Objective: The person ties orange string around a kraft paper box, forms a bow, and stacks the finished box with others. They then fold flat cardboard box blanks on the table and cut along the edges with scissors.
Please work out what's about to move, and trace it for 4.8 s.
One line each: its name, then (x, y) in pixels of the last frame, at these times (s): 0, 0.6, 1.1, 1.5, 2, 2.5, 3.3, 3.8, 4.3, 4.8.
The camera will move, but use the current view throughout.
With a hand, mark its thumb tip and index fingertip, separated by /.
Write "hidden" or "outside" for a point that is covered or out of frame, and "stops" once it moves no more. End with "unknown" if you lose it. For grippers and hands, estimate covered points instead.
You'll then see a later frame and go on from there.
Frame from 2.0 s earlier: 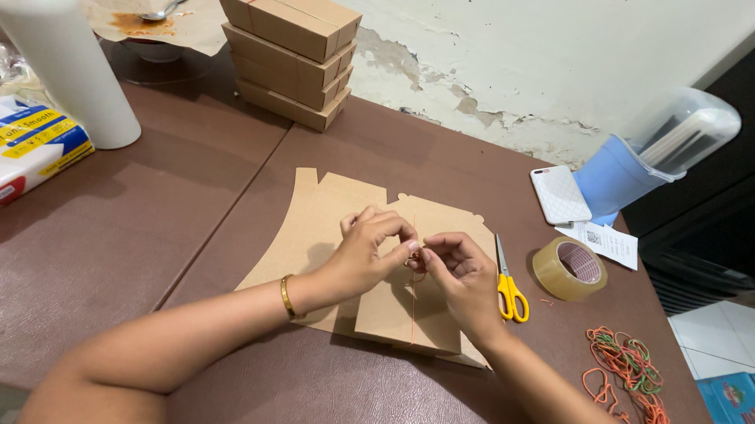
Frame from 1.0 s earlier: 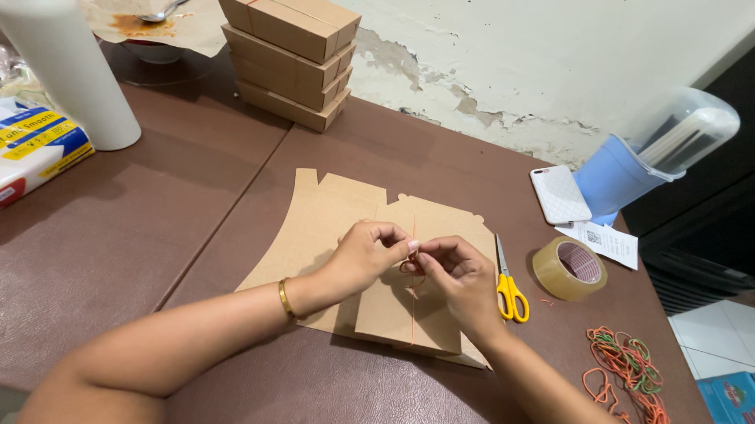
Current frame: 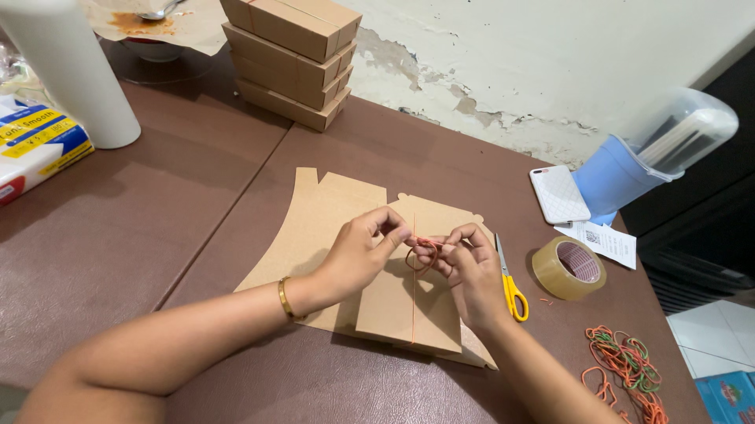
piece of orange string: (423, 249) (424, 251) (421, 258) (414, 261) (416, 259) (417, 253) (415, 262) (421, 259) (413, 261) (430, 256)
left hand: (405, 230)/(403, 236) (412, 242)/(409, 247) (411, 242)/(405, 239) (411, 247)/(408, 246) (416, 259)/(415, 248) (415, 250)/(402, 253) (409, 256)/(405, 255) (417, 246)/(416, 252) (417, 248)/(416, 258) (411, 237)/(404, 245)
right hand: (449, 245)/(451, 245) (447, 244)/(454, 244) (436, 248)/(437, 235) (424, 256)/(416, 249) (426, 253)/(422, 253) (424, 258)/(424, 248) (423, 262)/(418, 260) (429, 258)/(436, 249) (421, 263)/(427, 252) (442, 250)/(443, 249)

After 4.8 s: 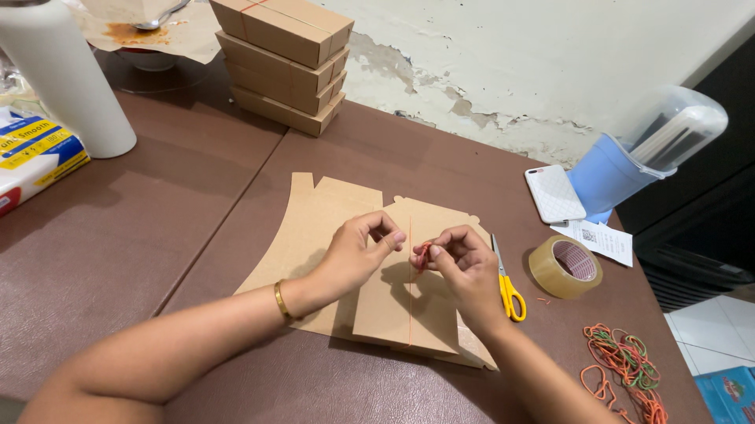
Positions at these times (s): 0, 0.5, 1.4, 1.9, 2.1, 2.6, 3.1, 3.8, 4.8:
piece of orange string: (423, 254) (419, 256) (416, 266) (416, 261) (414, 256) (422, 241) (414, 248) (415, 225) (412, 243)
left hand: (404, 236)/(398, 244) (414, 254)/(415, 250) (406, 261)/(401, 255) (402, 254)/(397, 248) (397, 252)/(392, 245) (383, 239)/(379, 232) (416, 274)/(401, 255) (385, 225)/(384, 219) (350, 234)/(346, 242)
right hand: (435, 248)/(437, 247) (428, 255)/(431, 250) (426, 258)/(425, 256) (426, 255)/(427, 252) (429, 252)/(428, 251) (454, 236)/(453, 237) (426, 255)/(429, 243) (445, 233)/(447, 228) (451, 251)/(453, 255)

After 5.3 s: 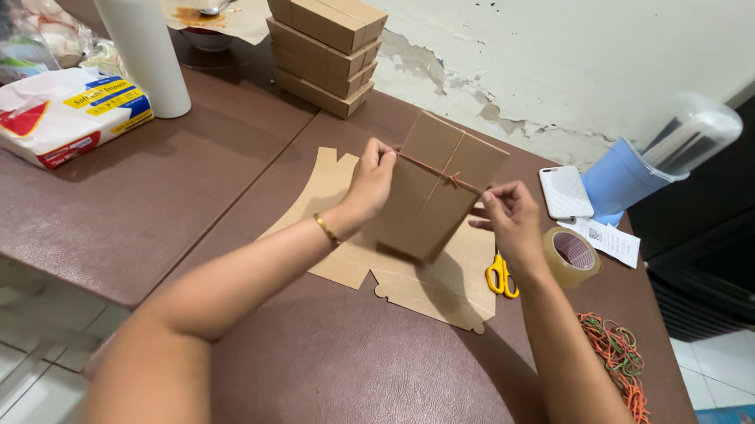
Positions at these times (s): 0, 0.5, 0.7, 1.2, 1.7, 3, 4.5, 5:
kraft paper box: (439, 188) (447, 179) (448, 203) (426, 246) (412, 243) stops
piece of orange string: (452, 179) (442, 183) (451, 206) (474, 264) (465, 263) (430, 266) (418, 250) (420, 253)
left hand: (392, 154)/(391, 160) (389, 161)/(393, 160) (378, 202)/(394, 190) (378, 270)/(391, 265) (377, 271)/(392, 264) (375, 257)/(379, 252) (417, 257)/(422, 244) (417, 254)/(411, 252)
right hand: (487, 194)/(489, 196) (491, 197)/(491, 196) (484, 216)/(485, 206) (479, 267)/(488, 272) (472, 255)/(477, 268) (446, 273)/(447, 265) (425, 257)/(428, 252) (424, 259)/(437, 256)

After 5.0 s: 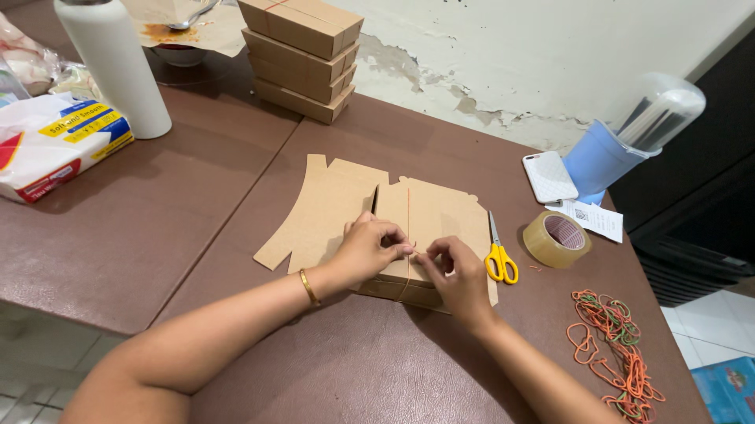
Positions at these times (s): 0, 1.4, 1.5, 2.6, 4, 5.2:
right hand: (419, 256)/(432, 252) (421, 260)/(419, 254) (424, 261)/(421, 253) (416, 257)/(414, 244) (412, 262)/(420, 240) (418, 261)/(422, 252)

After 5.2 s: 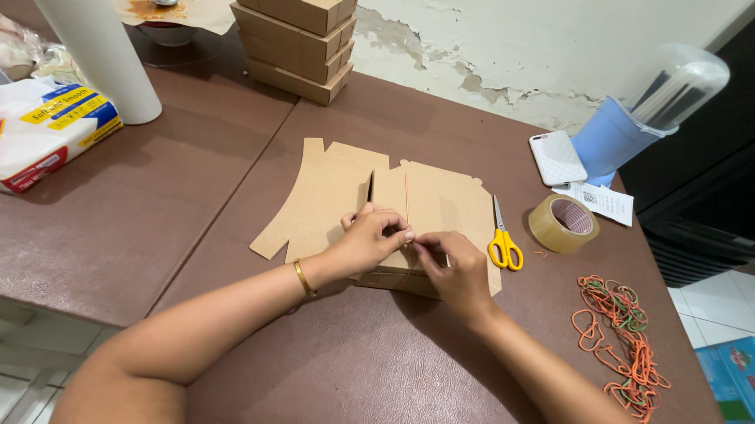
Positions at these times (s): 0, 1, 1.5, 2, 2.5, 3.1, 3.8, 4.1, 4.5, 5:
kraft paper box: (406, 232) (406, 232) (406, 232) (406, 234) (445, 173) (435, 199) (434, 211) (437, 212) (436, 220) (439, 222)
piece of orange string: (410, 241) (410, 248) (411, 248) (410, 249) (418, 223) (459, 172) (449, 202) (453, 205) (452, 217) (458, 216)
left hand: (411, 239)/(407, 242) (400, 245)/(393, 237) (404, 248)/(396, 239) (379, 220)/(352, 235) (392, 184)/(402, 161) (396, 209)/(396, 180) (398, 199)/(398, 162) (402, 196)/(406, 162) (412, 208)/(418, 168) (409, 204)/(417, 167)
right hand: (419, 247)/(423, 238) (424, 253)/(432, 250) (421, 255)/(428, 250) (447, 235)/(445, 242) (456, 226)/(471, 194) (494, 206)/(523, 173) (488, 199)/(475, 179) (501, 189)/(519, 145) (454, 199)/(453, 156) (463, 201)/(467, 165)

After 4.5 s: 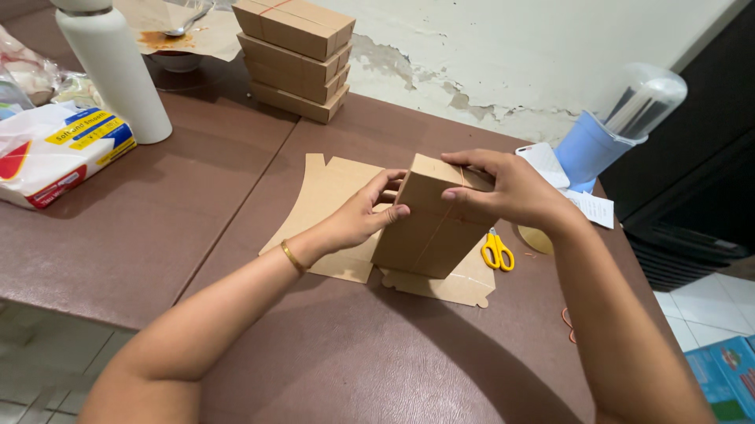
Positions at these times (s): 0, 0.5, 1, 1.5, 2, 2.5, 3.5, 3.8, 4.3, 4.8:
kraft paper box: (432, 218) (435, 219) (435, 220) (438, 221) (455, 182) (399, 163) (413, 207) (410, 193) (388, 178) (384, 170)
piece of orange string: (446, 217) (451, 216) (451, 219) (453, 219) (488, 176) (433, 159) (444, 229) (448, 209) (423, 181) (417, 170)
left hand: (409, 209)/(412, 174) (406, 206)/(412, 173) (407, 209)/(413, 175) (407, 207)/(413, 174) (387, 175)/(388, 155) (340, 141)/(358, 154) (366, 164)/(371, 144) (358, 156)/(366, 143) (334, 150)/(345, 162) (329, 143)/(340, 149)
right hand: (447, 199)/(444, 160) (455, 200)/(457, 168) (456, 188)/(461, 176) (465, 188)/(464, 156) (516, 152)/(520, 124) (485, 153)/(466, 146) (468, 177)/(455, 183) (479, 168)/(465, 161) (447, 176)/(429, 184) (451, 179)/(434, 190)

